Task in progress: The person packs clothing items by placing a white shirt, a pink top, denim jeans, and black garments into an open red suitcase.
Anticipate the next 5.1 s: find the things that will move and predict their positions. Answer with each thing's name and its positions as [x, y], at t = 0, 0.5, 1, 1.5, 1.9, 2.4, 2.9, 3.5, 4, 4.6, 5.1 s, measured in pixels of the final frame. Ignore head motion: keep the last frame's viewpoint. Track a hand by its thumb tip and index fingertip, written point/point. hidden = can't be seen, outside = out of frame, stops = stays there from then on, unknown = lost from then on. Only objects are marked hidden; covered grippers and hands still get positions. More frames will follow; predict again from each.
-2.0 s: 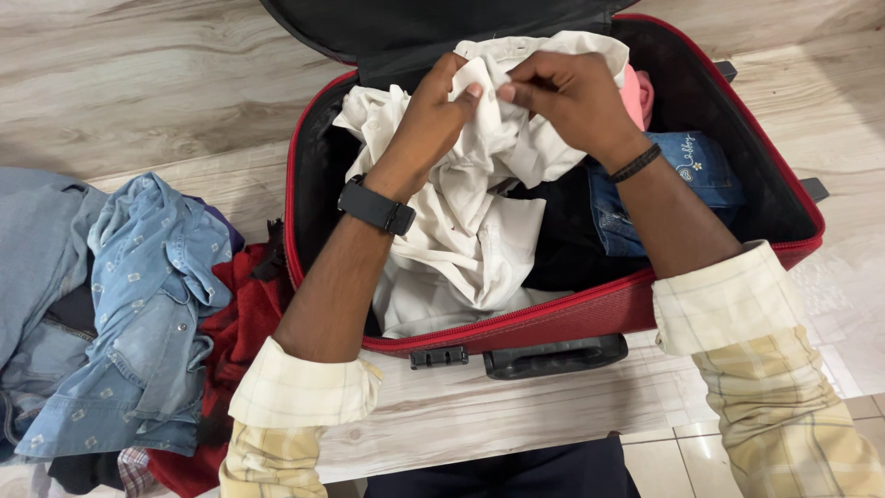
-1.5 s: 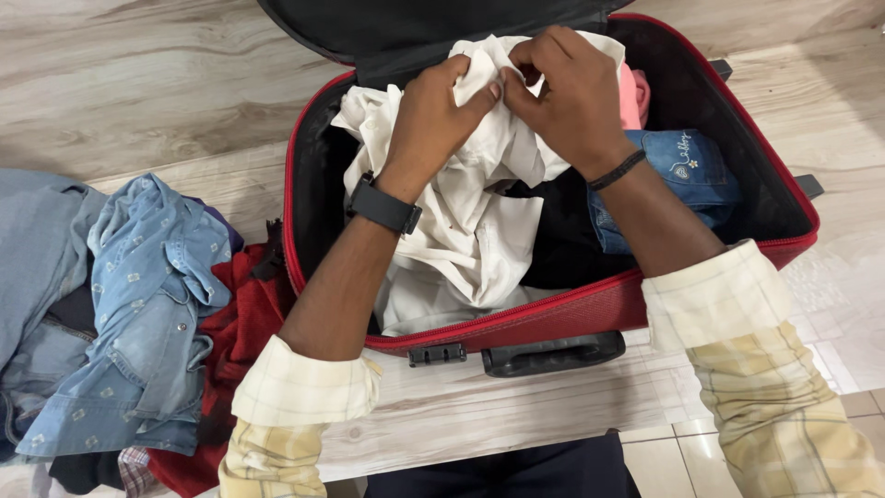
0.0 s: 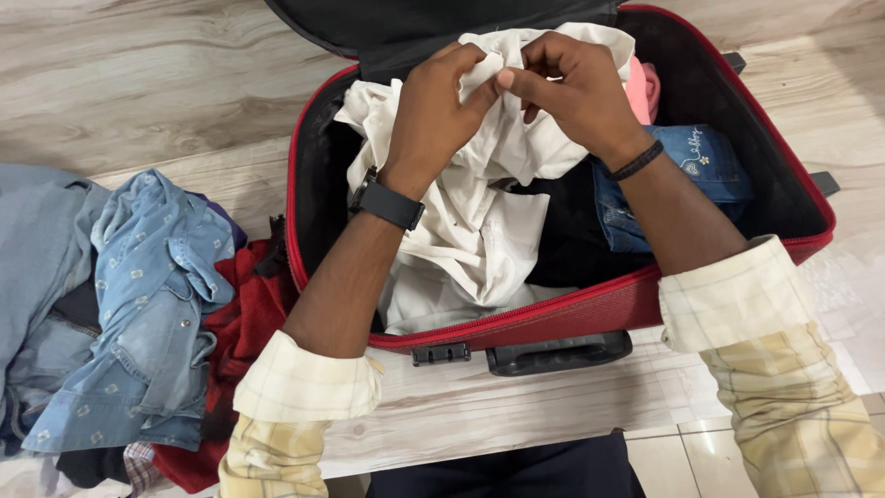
off-white button-up shirt: [481, 159] [485, 153] [487, 137] [481, 151] [488, 157] [491, 158] [493, 149] [480, 156] [484, 155] [490, 157] [492, 159]
left hand: [506, 79]/[486, 68] [501, 52]/[483, 33] [501, 245]/[467, 235] [495, 95]/[493, 81] [507, 104]/[526, 66] [525, 83]/[505, 50] [496, 87]/[477, 82] [497, 82]/[491, 83] [495, 79]/[488, 69] [492, 81]/[480, 78] [493, 92]/[492, 70]
right hand: [510, 78]/[519, 77] [554, 38]/[547, 41] [618, 17]/[596, 26] [528, 150]/[526, 125] [565, 49]/[531, 15] [541, 109]/[530, 75] [519, 74]/[559, 9] [503, 83]/[514, 65] [520, 64]/[524, 72] [517, 67]/[510, 74] [510, 96]/[509, 83]

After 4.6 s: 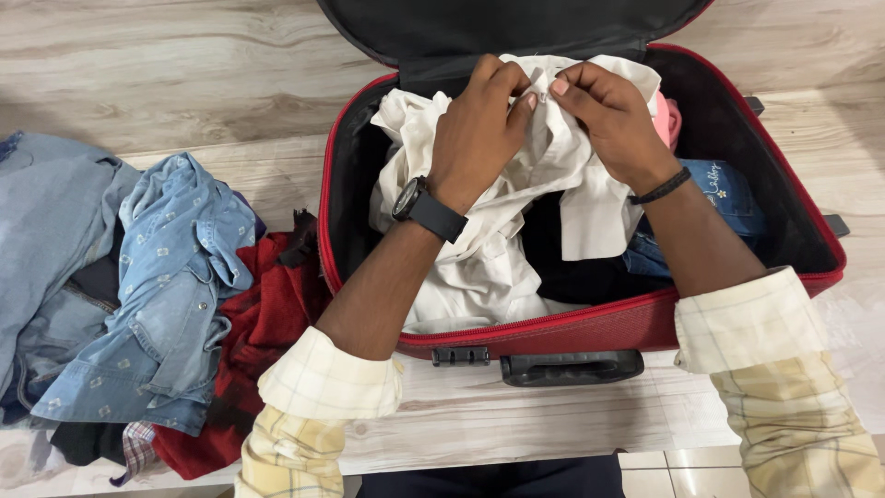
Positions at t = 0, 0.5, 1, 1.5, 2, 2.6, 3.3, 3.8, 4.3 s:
off-white button-up shirt: [523, 169] [524, 170] [522, 169] [524, 165] [520, 158] [540, 146] [528, 186] [532, 151] [525, 148]
left hand: [535, 96]/[523, 92] [535, 107]/[538, 86] [540, 102]/[538, 34] [529, 92]/[518, 78] [563, 263]/[566, 269] [473, 190]/[509, 189] [477, 104]/[462, 90] [438, 34]/[419, 29] [441, 50]/[432, 75]
right hand: [558, 86]/[550, 92] [548, 113]/[548, 100] [557, 92]/[549, 83] [590, 67]/[587, 64] [545, 139]/[533, 105] [533, 198]/[523, 191] [547, 127]/[544, 105] [622, 50]/[648, 26] [595, 64]/[613, 69]

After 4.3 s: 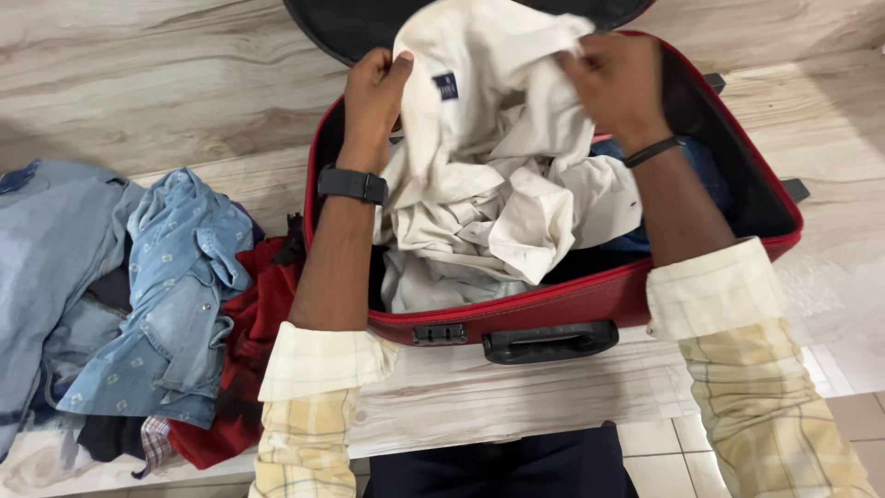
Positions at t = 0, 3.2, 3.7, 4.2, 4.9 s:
off-white button-up shirt: [498, 145] [465, 138] [513, 141] [531, 143] [476, 118]
left hand: [409, 58]/[404, 82] [325, 21]/[376, 8] [448, 93]/[484, 99] [479, 182]/[481, 145] [472, 90]/outside
right hand: [555, 59]/[575, 62] outside/[549, 13] unknown

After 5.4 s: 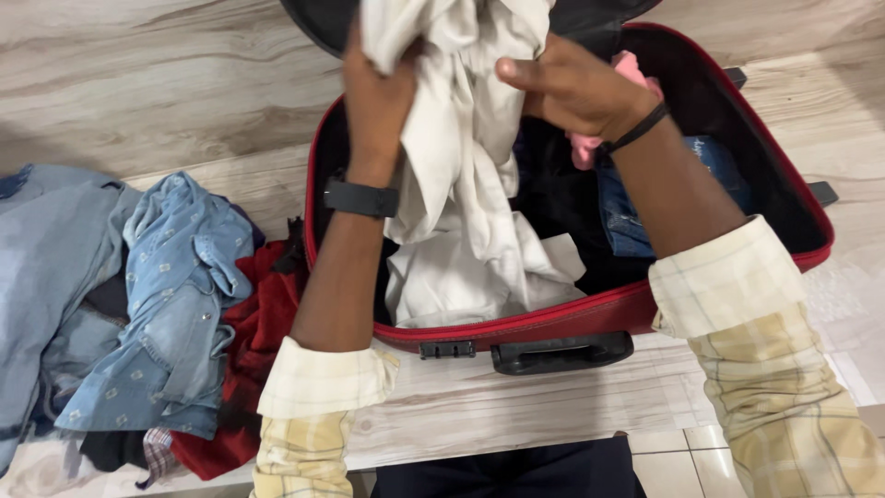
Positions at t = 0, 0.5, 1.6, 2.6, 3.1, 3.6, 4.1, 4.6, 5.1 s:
off-white button-up shirt: [463, 118] [516, 75] [173, 173] [95, 284] stops
pink buttoned top: [615, 100] [615, 100] [615, 100] [615, 100] [602, 123] [549, 100] [542, 142] [513, 144] [515, 145]
left hand: [416, 44]/outside [529, 120]/[464, 8] [175, 208]/[91, 157] [238, 193]/[177, 168] [429, 210]/[425, 195] [509, 136]/[518, 74] [490, 84]/[506, 53] [488, 85]/[482, 101] [484, 96]/[494, 81]

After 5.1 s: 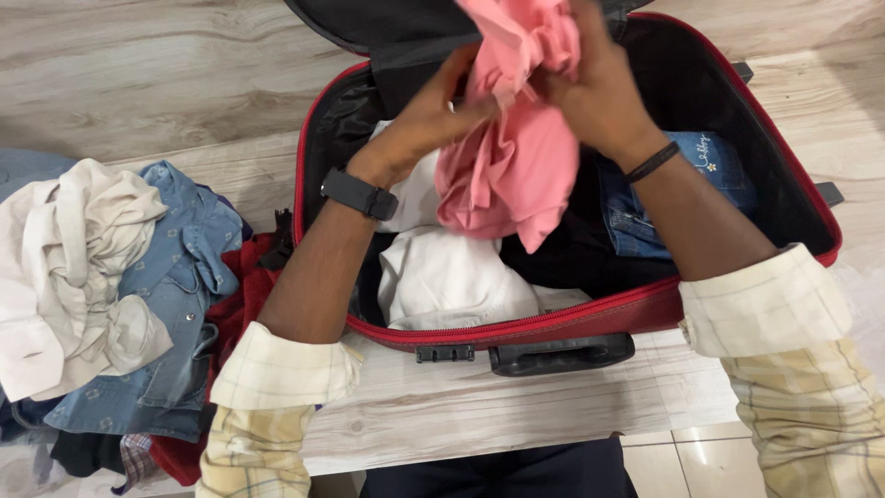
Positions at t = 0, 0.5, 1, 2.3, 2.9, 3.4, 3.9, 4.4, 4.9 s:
pink buttoned top: [512, 131] [505, 113] [487, 100] [542, 148] [498, 169] [498, 132] [514, 136] [502, 150] [494, 178]
left hand: [479, 82]/[489, 69] [461, 69]/[458, 55] [412, 51]/[425, 29] [481, 134]/[492, 86] [498, 99]/[504, 98] [408, 47]/[422, 35] [405, 50]/[416, 19] [447, 71]/[451, 85] [441, 62]/[452, 67]
right hand: [531, 85]/[546, 3] [626, 6]/[590, 31] [588, 81]/[550, 50] [614, 10]/outside [528, 133]/[511, 82] [574, 37]/[573, 55] [579, 61]/[566, 13] [555, 51]/[564, 43] [493, 127]/[494, 92]

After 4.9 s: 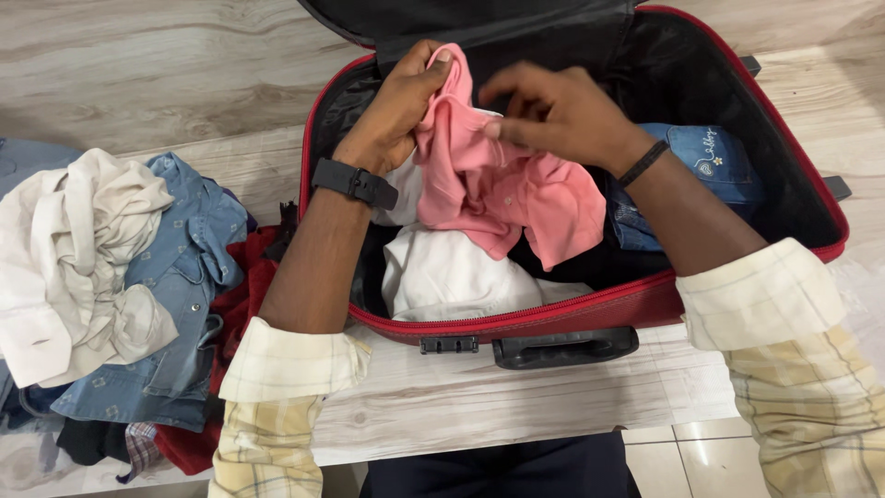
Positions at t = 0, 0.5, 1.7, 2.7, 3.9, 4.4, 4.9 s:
left hand: [444, 56]/[456, 61] [491, 81]/[482, 64] [492, 88]/[487, 84] [492, 96]/[492, 89] [476, 99]/[484, 85] [489, 109]/[493, 99] [483, 96]/[485, 95]
right hand: [497, 121]/[498, 86] [504, 105]/[523, 87] [519, 73]/[522, 74] [505, 105]/[511, 31] [528, 62]/[528, 57] [515, 72]/[518, 61] [501, 95]/[500, 85]

